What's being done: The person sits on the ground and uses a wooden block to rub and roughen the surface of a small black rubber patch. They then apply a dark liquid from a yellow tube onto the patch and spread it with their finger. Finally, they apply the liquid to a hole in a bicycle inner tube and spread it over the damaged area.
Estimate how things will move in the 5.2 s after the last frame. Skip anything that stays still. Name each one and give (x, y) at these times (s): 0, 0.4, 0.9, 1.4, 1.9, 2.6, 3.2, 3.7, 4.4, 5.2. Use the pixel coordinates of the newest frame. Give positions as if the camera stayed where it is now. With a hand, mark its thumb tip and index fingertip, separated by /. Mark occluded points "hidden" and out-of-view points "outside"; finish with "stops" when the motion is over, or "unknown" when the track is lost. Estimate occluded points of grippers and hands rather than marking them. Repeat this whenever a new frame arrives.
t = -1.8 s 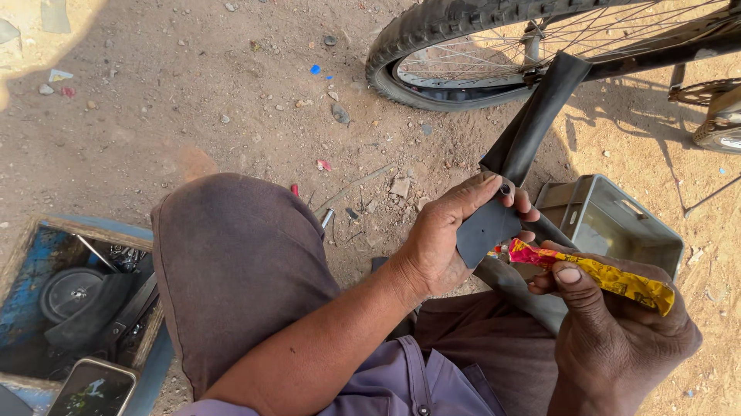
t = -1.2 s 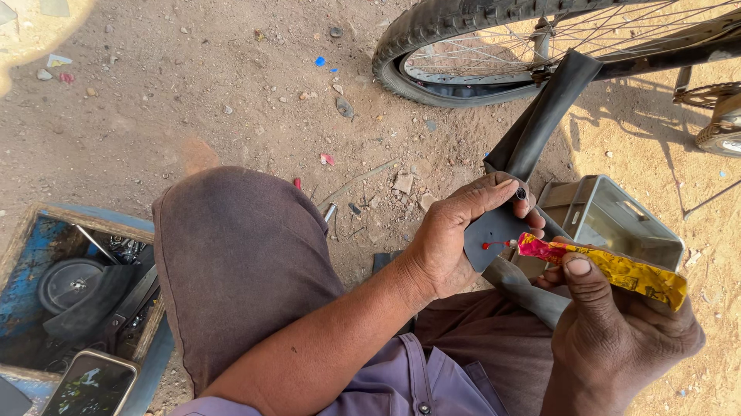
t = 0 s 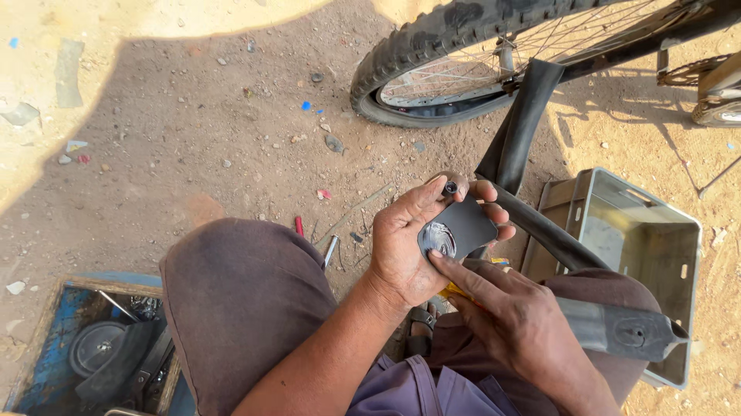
small black rubber patch: (457, 231) (464, 232) (460, 230) (458, 223) (455, 220) (450, 216) (434, 207) (477, 223) (450, 233) (451, 234)
yellow and red glue tube: (461, 289) (476, 274) (465, 279) (456, 284) (449, 286) (439, 289) (468, 257) (526, 212) (522, 204) (568, 220)
small black cap: (450, 188) (457, 187) (447, 185) (441, 179) (439, 175) (432, 175) (415, 161) (442, 178) (447, 178) (470, 183)
left hand: (436, 179)/(458, 198) (437, 178)/(458, 201) (426, 176)/(447, 200) (422, 170)/(445, 189) (418, 168)/(439, 191) (414, 164)/(436, 194) (400, 158)/(423, 184) (429, 168)/(448, 185) (432, 172)/(456, 188) (448, 176)/(465, 188)
right hand: (462, 301)/(446, 243) (461, 287)/(451, 230) (450, 286)/(437, 231) (446, 283)/(430, 230) (444, 277)/(432, 220) (423, 293)/(416, 224) (475, 277)/(469, 242) (513, 243)/(519, 232) (493, 244)/(517, 218) (550, 253)/(614, 199)

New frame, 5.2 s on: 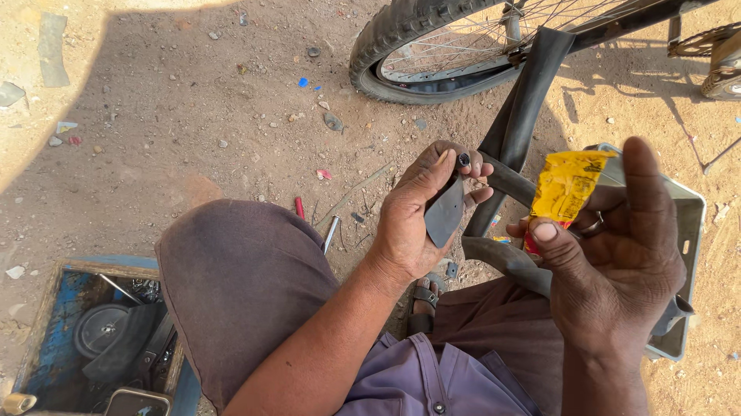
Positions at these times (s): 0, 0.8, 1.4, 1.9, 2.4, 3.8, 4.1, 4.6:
small black rubber patch: (445, 213) (449, 216) (448, 214) (441, 213) (425, 201) (433, 200) (429, 200) (425, 198)
yellow and red glue tube: (563, 194) (557, 210) (551, 208) (520, 217) (476, 247) hidden hidden (419, 264)
small black cap: (463, 159) (461, 166) (456, 166) (443, 163) (409, 143) (414, 150) (410, 148) (408, 147)
left hand: (440, 154)/(459, 165) (438, 159)/(463, 172) (432, 156)/(456, 182) (422, 156)/(445, 174) (392, 136)/(413, 162) (400, 141)/(418, 165) (398, 138)/(417, 161) (391, 138)/(410, 162)
right hand: (545, 228)/(610, 171) (524, 217)/(553, 197) (521, 211)/(548, 210) (494, 221)/(517, 211) (483, 261)/(494, 207) (437, 257)/(414, 204) (436, 253)/(416, 202) (429, 262)/(419, 206)

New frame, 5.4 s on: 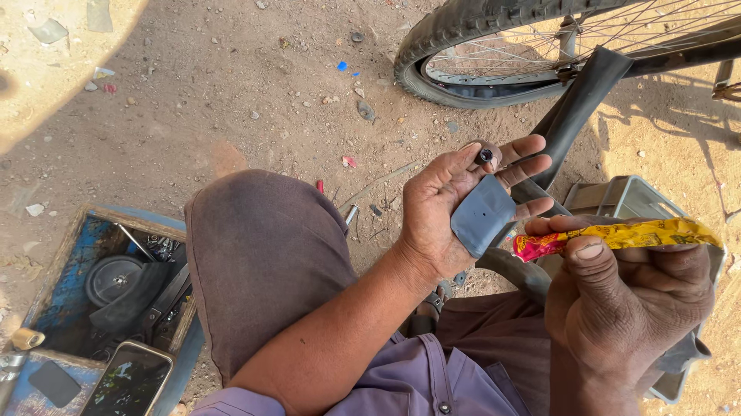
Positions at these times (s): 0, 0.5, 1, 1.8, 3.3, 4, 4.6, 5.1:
small black rubber patch: (483, 215) (488, 216) (483, 213) (473, 203) (475, 194) (481, 196) (506, 218) (492, 254)
yellow and red glue tube: (614, 237) (588, 234) (559, 242) (557, 259) hidden (463, 293) (610, 312) outside
small black cap: (484, 156) (491, 158) (474, 150) (456, 140) (453, 143) (457, 137) (510, 155) (506, 227)
left hand: (466, 145)/(484, 175) (471, 147)/(491, 179) (456, 142)/(479, 171) (440, 131)/(454, 165) (443, 130)/(461, 170) (446, 124)/(462, 166) (487, 149)/(511, 169) (505, 203)/(517, 210)
right hand: (583, 239)/(609, 237) (558, 233)/(585, 224) (536, 237)/(566, 240) (533, 261)/(556, 257) (451, 272)/(445, 213) (469, 309)/(475, 252) (587, 316)/(592, 297) outside

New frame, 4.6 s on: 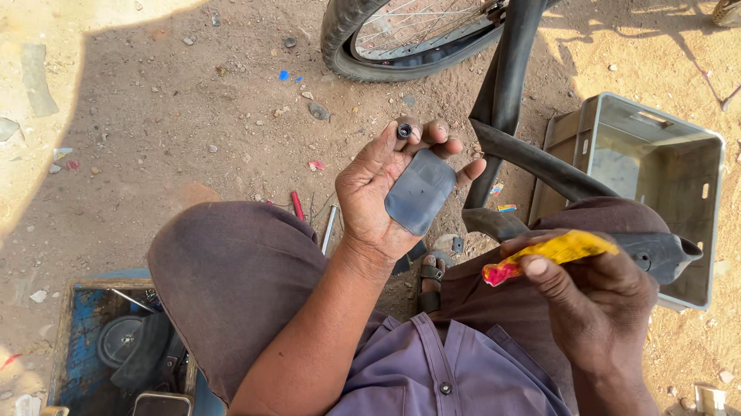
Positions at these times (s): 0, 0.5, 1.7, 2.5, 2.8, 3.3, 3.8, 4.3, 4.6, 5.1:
small black rubber patch: (420, 192) (440, 226) hidden (466, 311) (466, 314) (460, 314) (464, 312) (457, 312) (459, 312) (458, 306)
yellow and red glue tube: (549, 253) outside (676, 300) (582, 377) (562, 370) (561, 364) stops
small black cap: (404, 131) (446, 196) hidden hidden hidden hidden hidden hidden hidden hidden
black bicycle inner tube: (546, 168) (546, 168) (570, 170) (558, 163) (560, 165) (558, 166) (560, 167) (550, 167) (551, 169) (550, 161)
left hand: (383, 130)/(407, 144) (437, 172)/(453, 176) (527, 305)/(508, 281) (525, 296)/(507, 282) (524, 296)/(506, 283) (516, 287)/(502, 276) (520, 286)/(504, 278) (513, 283)/(497, 279) stops
right hand: (533, 263)/(537, 242) outside (613, 292)/(630, 285) (577, 384)/(574, 348) (544, 380)/(556, 341) (554, 335)/(561, 274) (556, 332)/(565, 270) (539, 322)/(548, 257) (541, 320)/(549, 255) (531, 323)/(539, 259)

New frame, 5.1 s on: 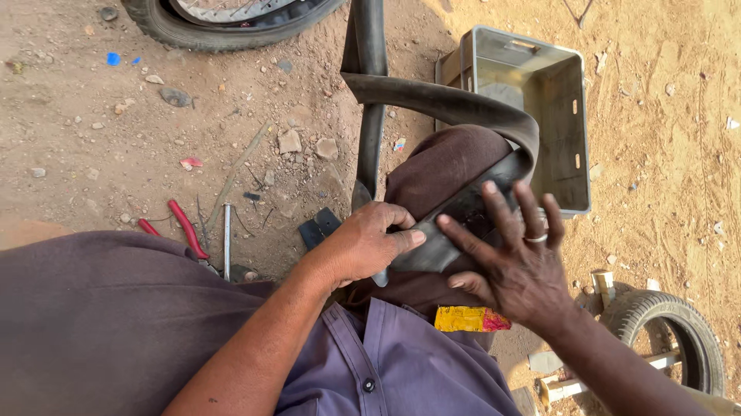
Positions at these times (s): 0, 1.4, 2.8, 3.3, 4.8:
yellow and red glue tube: (472, 319) (472, 319) (572, 200) (578, 197) (571, 213)
right hand: (452, 275)/(449, 208) (439, 299)/(438, 229) (556, 199)/(577, 202) (555, 194)/(579, 197) (553, 216)/(576, 214)

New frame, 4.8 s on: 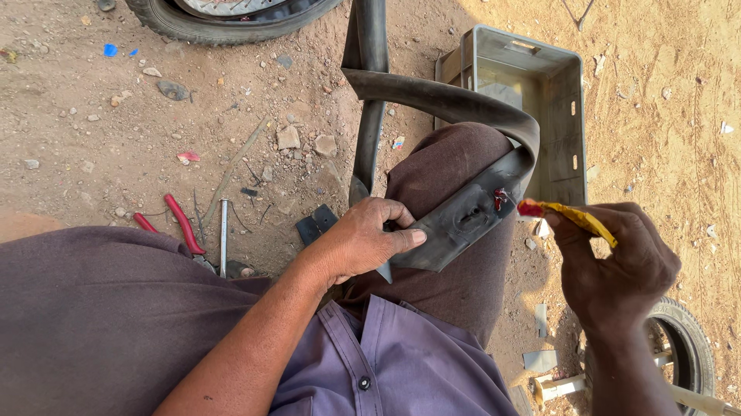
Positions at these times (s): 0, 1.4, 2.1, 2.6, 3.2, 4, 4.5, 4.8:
yellow and red glue tube: (567, 216) (463, 317) stops
left hand: (423, 239)/(415, 240) (421, 244)/(409, 245) (414, 243)/(400, 243) (415, 239)/(402, 239) stops
right hand: (549, 218)/(571, 217) (497, 254)/(487, 194) (494, 245)/(484, 188) (475, 249)/(461, 190) (472, 240)/(462, 180) (452, 244)/(449, 183) (477, 249)/(480, 189) (486, 259)/(489, 204)

